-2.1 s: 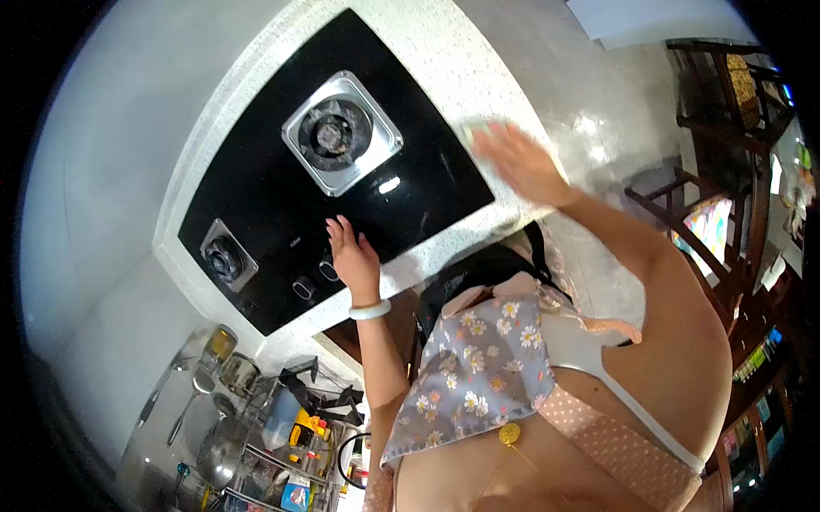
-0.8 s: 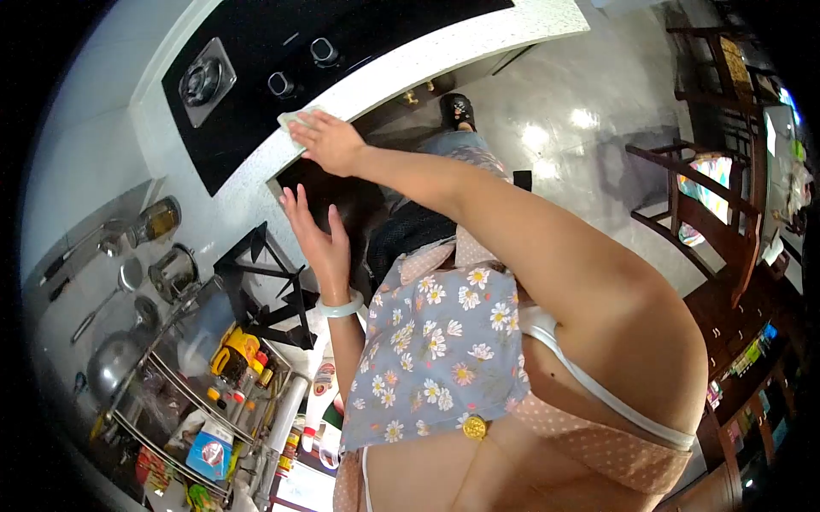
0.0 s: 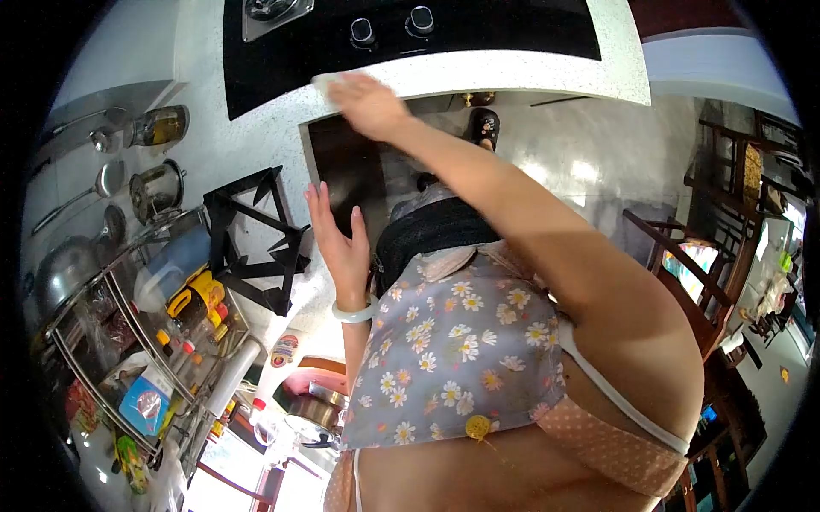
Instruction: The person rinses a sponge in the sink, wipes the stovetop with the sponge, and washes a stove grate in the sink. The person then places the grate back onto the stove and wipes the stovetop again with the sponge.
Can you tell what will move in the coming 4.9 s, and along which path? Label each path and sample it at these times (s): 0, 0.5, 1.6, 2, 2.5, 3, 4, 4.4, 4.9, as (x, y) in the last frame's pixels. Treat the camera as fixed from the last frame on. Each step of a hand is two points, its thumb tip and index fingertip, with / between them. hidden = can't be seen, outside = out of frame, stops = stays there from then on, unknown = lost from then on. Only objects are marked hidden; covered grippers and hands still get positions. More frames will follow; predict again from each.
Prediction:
light green sponge cloth: (328, 87) (360, 74) (285, 103) (338, 74) (292, 97) (270, 108) (266, 103) (295, 87) (236, 256)
black square stove grate: (256, 246) (256, 246) (256, 246) (256, 246) (264, 230) (264, 237) (229, 318) (280, 382) (387, 450)
left hand: (356, 209)/(326, 184) (348, 216)/(319, 198) (282, 313)/(279, 313) (283, 263)/(262, 263) (258, 286)/(251, 297) (250, 301)/(260, 288) (256, 406)/(266, 374) (303, 455)/(307, 426) (434, 493)/(425, 472)
right hand: (355, 103)/(340, 87) (385, 94)/(368, 80) (318, 95)/(287, 104) (365, 73)/(340, 76) (318, 93)/(293, 93) (264, 207)/(281, 190) (253, 142)/(246, 135) (306, 87)/(284, 83) (244, 276)/(236, 264)

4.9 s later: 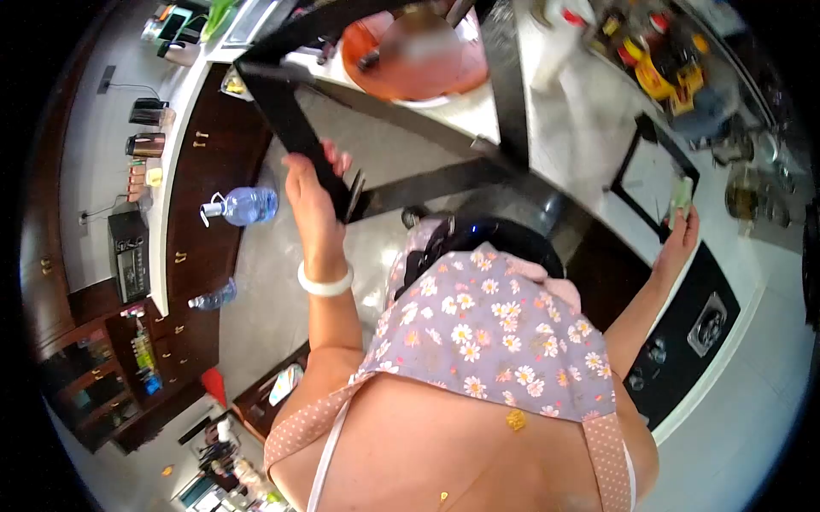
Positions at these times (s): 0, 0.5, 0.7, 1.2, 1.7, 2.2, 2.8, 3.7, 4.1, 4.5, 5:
light green sponge cloth: (680, 196) (355, 30) (323, 10) outside outside outside outside outside outside outside outside
black square stove grate: (391, 102) (187, 107) (200, 75) (224, 25) (235, 5) outside outside outside outside outside (246, 0)
left hand: (283, 155)/(327, 149) (172, 147)/(194, 142) (178, 114)/(196, 112) (210, 47)/(219, 51) (236, 18)/(241, 25) (246, 11)/(251, 18) (254, 8)/(257, 15) (254, 8)/(256, 17) (255, 8)/(256, 16) (252, 6)/(255, 14) (241, 14)/(245, 22)
right hand: (680, 211)/(683, 200) (349, 13)/(345, 18) outside outside outside outside outside outside outside outside outside

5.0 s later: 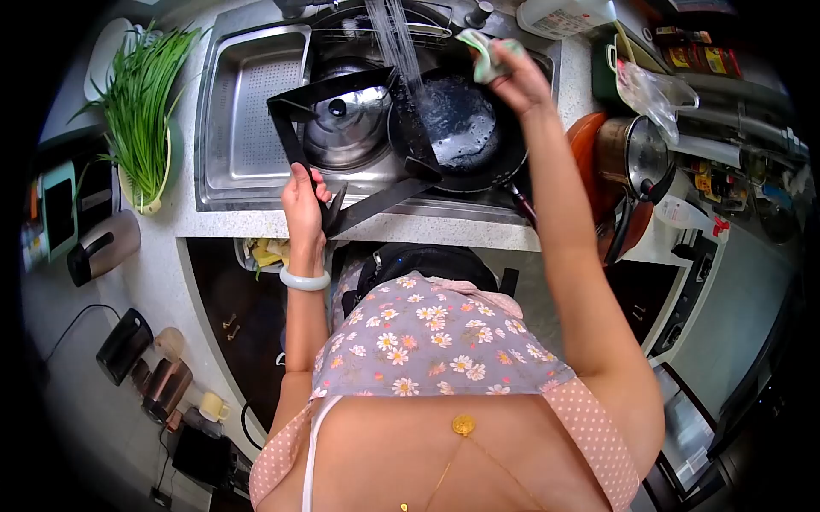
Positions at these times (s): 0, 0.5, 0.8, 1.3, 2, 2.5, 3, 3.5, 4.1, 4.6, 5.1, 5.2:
light green sponge cloth: (489, 56) (455, 98) (452, 106) (381, 154) (361, 119) (364, 141) (322, 115) (310, 110) (308, 100) (326, 145) (365, 96) (386, 86)
black square stove grate: (355, 143) (351, 166) (340, 184) (325, 191) (318, 180) (322, 178) (323, 172) (324, 171) (332, 167) (336, 152) (384, 125) (400, 121)
left hand: (294, 161)/(319, 179) (295, 186)/(319, 199) (282, 205)/(308, 217) (274, 217)/(301, 226) (285, 210)/(308, 224) (287, 204)/(311, 216) (289, 196)/(311, 210) (290, 189)/(312, 205) (291, 181)/(320, 198) (333, 167)/(362, 166) (396, 142)/(391, 137) (407, 141)/(399, 131)
right hand: (505, 39)/(495, 37) (455, 81)/(445, 82) (447, 91)/(438, 107) (387, 173)/(374, 163) (351, 129)/(352, 127) (363, 144)/(362, 141) (314, 111)/(300, 104) (305, 120)/(302, 110) (314, 88)/(310, 84) (324, 146)/(331, 147) (366, 80)/(384, 83) (389, 71)/(399, 79)

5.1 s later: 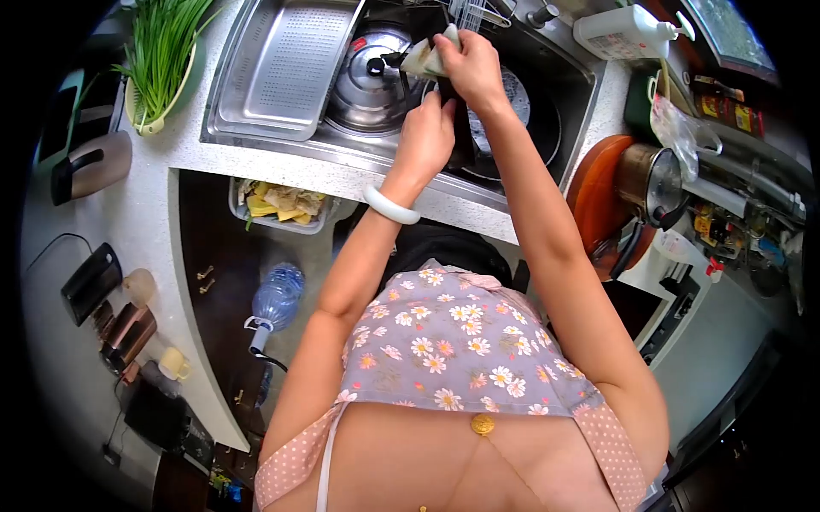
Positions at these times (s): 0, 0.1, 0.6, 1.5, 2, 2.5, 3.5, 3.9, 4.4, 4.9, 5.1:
light green sponge cloth: (429, 54) (451, 51) (514, 71) (456, 81) (501, 126) (487, 71) (439, 54) (461, 52) (465, 55) (490, 25) (429, 42)
black square stove grate: (442, 87) (458, 87) (434, 87) (394, 82) (405, 77) (431, 91) (442, 106) (448, 105) (448, 94) (448, 85) (448, 87)
left hand: (452, 106)/(444, 101) (465, 107)/(456, 97) (344, 113)/(379, 117) (289, 90)/(339, 96) (318, 69)/(368, 83) (366, 66)/(408, 90) (380, 80)/(412, 120) (387, 78)/(418, 120) (375, 68)/(408, 108) (379, 63)/(410, 104) (380, 58)/(414, 99)
right hand: (438, 37)/(451, 47) (461, 37)/(465, 49) (531, 59)/(509, 59) (472, 74)/(448, 70) (504, 130)/(489, 131) (474, 87)/(473, 81) (465, 68)/(441, 38) (464, 73)/(451, 40) (482, 62)/(471, 37) (483, 53)/(481, 24) (448, 62)/(434, 30)

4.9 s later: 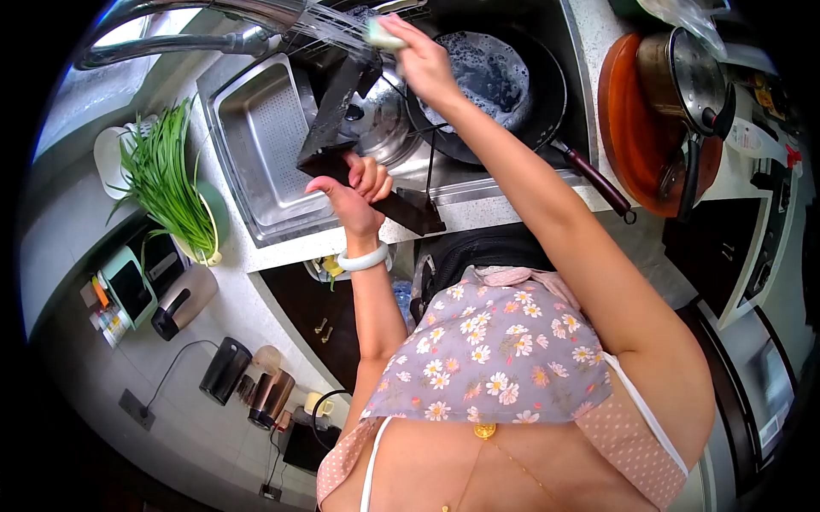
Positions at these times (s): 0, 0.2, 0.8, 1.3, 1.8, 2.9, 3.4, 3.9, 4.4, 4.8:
light green sponge cloth: (383, 35) (339, 105) (364, 75) (352, 107) (397, 112) (443, 72) (448, 81) (392, 44) (387, 75) (323, 68)
black square stove grate: (374, 141) (376, 140) (392, 132) (359, 94) (374, 88) (415, 93) (383, 96) (361, 118) (370, 125) (382, 125)
left hand: (299, 180)/(356, 179) (299, 171)/(356, 172) (298, 119)/(375, 83) (269, 111)/(370, 55) (278, 103)/(363, 49) (285, 104)/(359, 58) (322, 122)/(357, 113) (306, 137)/(346, 125) (317, 143)/(356, 134) (326, 135)/(368, 129)
right hand: (402, 64)/(374, 41) (372, 104)/(333, 93) (372, 111)/(333, 88) (381, 120)/(346, 95) (418, 127)/(390, 98) (444, 73)/(437, 62) (446, 66)/(434, 74) (390, 62)/(384, 33) (394, 57)/(382, 55) (342, 76)/(329, 68)

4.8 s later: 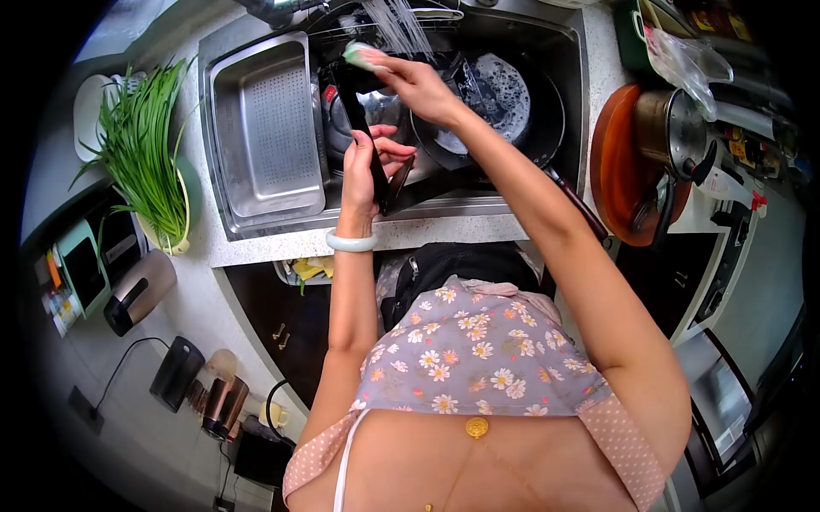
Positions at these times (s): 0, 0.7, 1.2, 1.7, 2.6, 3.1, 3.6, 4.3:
light green sponge cloth: (363, 55) (405, 77) (379, 37) (383, 58) (340, 104) (416, 146) (414, 145) (426, 119)
black square stove grate: (413, 128) (407, 113) (416, 101) (403, 104) (383, 103) (390, 110) (394, 114) (387, 118)
left hand: (355, 125)/(393, 129) (362, 97)/(396, 111) (389, 78)/(407, 90) (378, 74)/(397, 92) (301, 94)/(365, 91) (333, 100)/(360, 113) (337, 101)/(364, 120) (333, 104)/(361, 124)
right hand: (382, 69)/(368, 57) (403, 43)/(396, 58) (383, 29)/(384, 29) (396, 47)/(380, 59) (349, 117)/(344, 105) (417, 155)/(410, 148) (422, 156)/(414, 149) (436, 115)/(433, 115)

